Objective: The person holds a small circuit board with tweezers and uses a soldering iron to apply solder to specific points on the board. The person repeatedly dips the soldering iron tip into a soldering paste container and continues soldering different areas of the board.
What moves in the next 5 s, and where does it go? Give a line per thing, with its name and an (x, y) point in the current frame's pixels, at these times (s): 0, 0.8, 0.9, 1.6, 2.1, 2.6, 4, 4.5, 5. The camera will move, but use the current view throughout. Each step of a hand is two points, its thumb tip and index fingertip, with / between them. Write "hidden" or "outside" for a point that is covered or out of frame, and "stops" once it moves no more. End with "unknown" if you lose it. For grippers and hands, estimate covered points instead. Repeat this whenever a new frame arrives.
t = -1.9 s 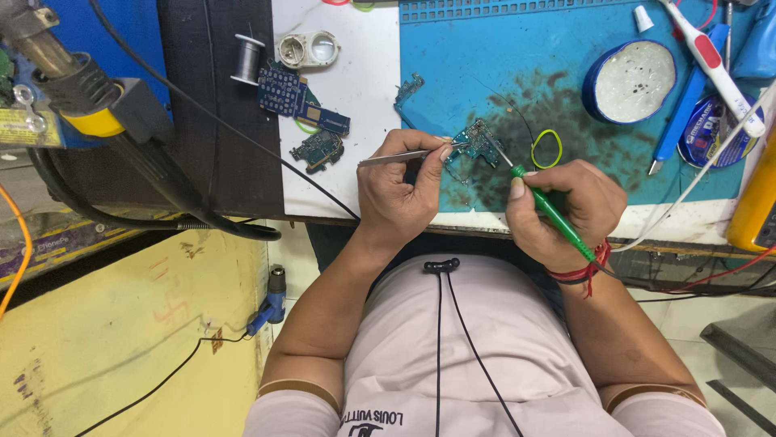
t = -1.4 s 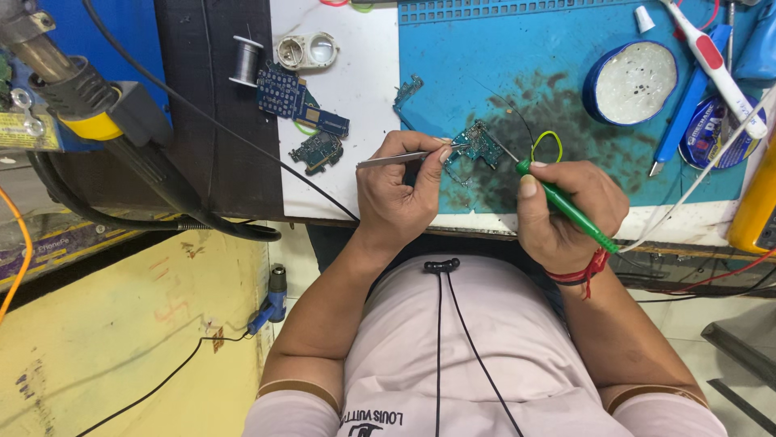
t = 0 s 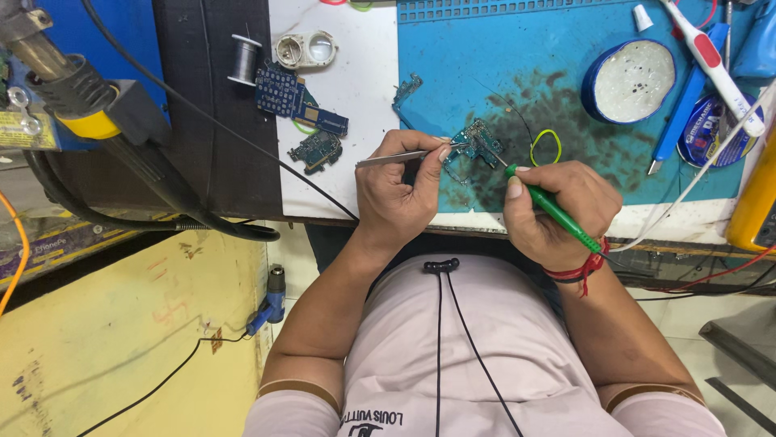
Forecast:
metal tweezers: (409, 155) (409, 155) (408, 156) (408, 156) (408, 157) (408, 157) (408, 156) (409, 158) (381, 154)
green soldering iron: (540, 198) (533, 200) (537, 198) (536, 199) (536, 199) (536, 199) (535, 198) (533, 199) (515, 161)
left hand: (444, 146)/(437, 144) (444, 146)/(437, 144) (444, 147)/(437, 145) (444, 147)/(437, 145) (445, 148)/(438, 146) (445, 147)/(438, 145) (445, 148)/(438, 146) (445, 149)/(438, 147) (413, 146)/(400, 140)
right hand: (516, 177)/(526, 174) (513, 179)/(521, 176) (515, 178)/(523, 175) (513, 178)/(522, 175) (514, 178)/(522, 176) (513, 179)/(520, 175) (514, 177)/(521, 174) (512, 178)/(521, 175) (510, 177)/(498, 148)

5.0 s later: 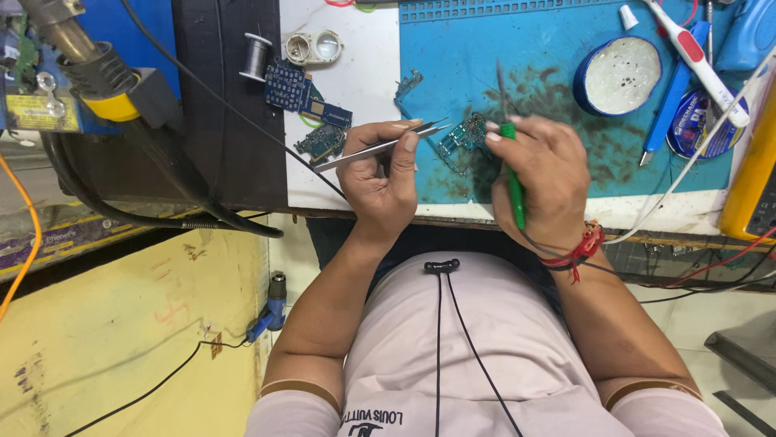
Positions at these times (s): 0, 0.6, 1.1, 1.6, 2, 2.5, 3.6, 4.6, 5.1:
metal tweezers: (382, 147) (358, 159) (356, 161) (355, 157) (358, 154) (370, 149) (407, 142) stops
green soldering iron: (510, 152) (484, 144) (497, 143) (504, 155) (488, 150) (494, 137) (553, 202) (540, 210) (539, 211)
teal circuit board with long thin arm: (466, 137) (458, 156) (463, 155) (469, 162) (463, 165) (458, 155) (476, 142) stops
left hand: (412, 139)/(400, 134) (378, 150)/(368, 144) (372, 152)/(364, 145) (371, 149)/(361, 143) (376, 148)/(365, 140) (396, 142)/(383, 132) (441, 135)/(435, 140) stops
right hand: (506, 169)/(493, 138) (481, 172)/(465, 133) (469, 171)/(478, 138) (462, 174)/(489, 145) (459, 185)/(469, 142) (455, 172)/(478, 128) (534, 188)/(547, 183) (520, 193)/(533, 192) (519, 193)/(532, 193)

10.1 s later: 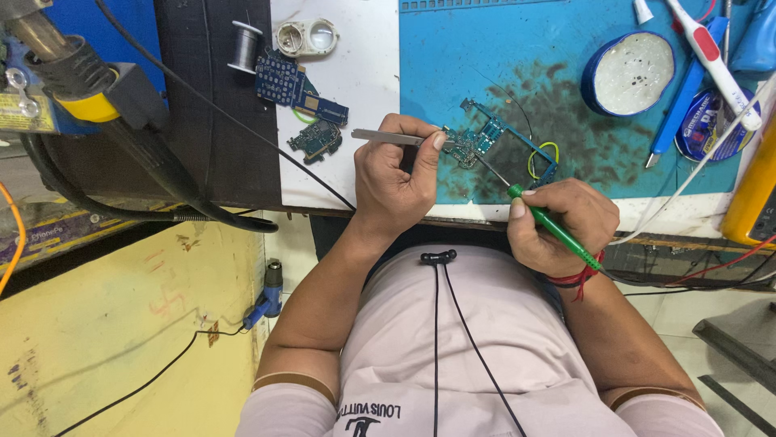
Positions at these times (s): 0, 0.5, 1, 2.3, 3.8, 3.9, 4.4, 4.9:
green soldering iron: (538, 215) (538, 214) (536, 215) (522, 206) stops
right hand: (519, 197)/(532, 197) (519, 197)/(531, 197) (519, 198)/(530, 197) (502, 191)/(517, 190) stops

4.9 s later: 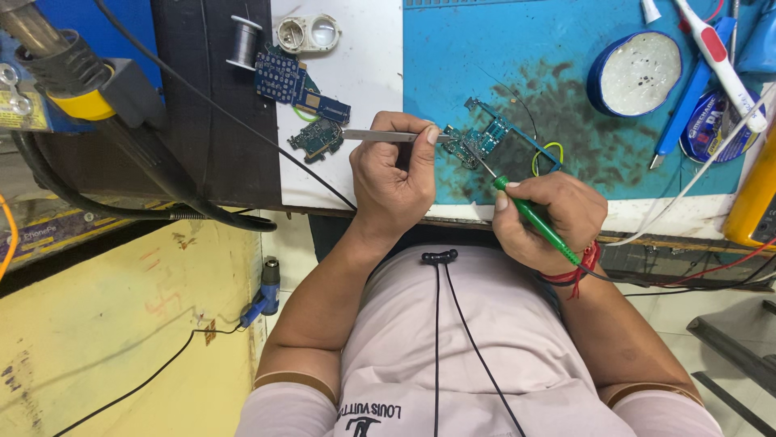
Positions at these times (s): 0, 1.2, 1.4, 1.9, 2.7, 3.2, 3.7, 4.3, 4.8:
green soldering iron: (524, 208) (523, 209) (524, 209) (523, 207) (522, 208) (522, 208) (522, 208) (565, 198) (593, 193)
right hand: (504, 190)/(518, 189) (503, 193)/(519, 192) (503, 191)/(517, 190) (504, 192)/(516, 190) (502, 192)/(516, 190) (503, 191)/(517, 188) (503, 191)/(517, 188) (551, 180)/(566, 178) (589, 196)/(584, 187)

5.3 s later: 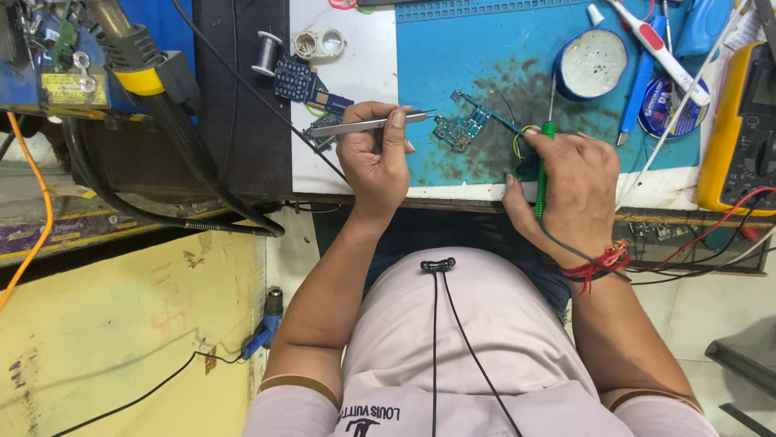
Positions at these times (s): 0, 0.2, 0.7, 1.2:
metal tweezers: (371, 124) (370, 125) (352, 131) (349, 133)
green soldering iron: (546, 149) (534, 157) (480, 128) (474, 128)
teal circuit board with long thin arm: (464, 129) (457, 134) (446, 132) (451, 135)
left hand: (400, 113)/(394, 111) (396, 115)/(392, 112) (365, 122)/(362, 118) (359, 123)/(358, 119)
right hand: (514, 181)/(528, 136) (503, 182)/(516, 146) (472, 154)/(463, 116) (448, 156)/(456, 124)

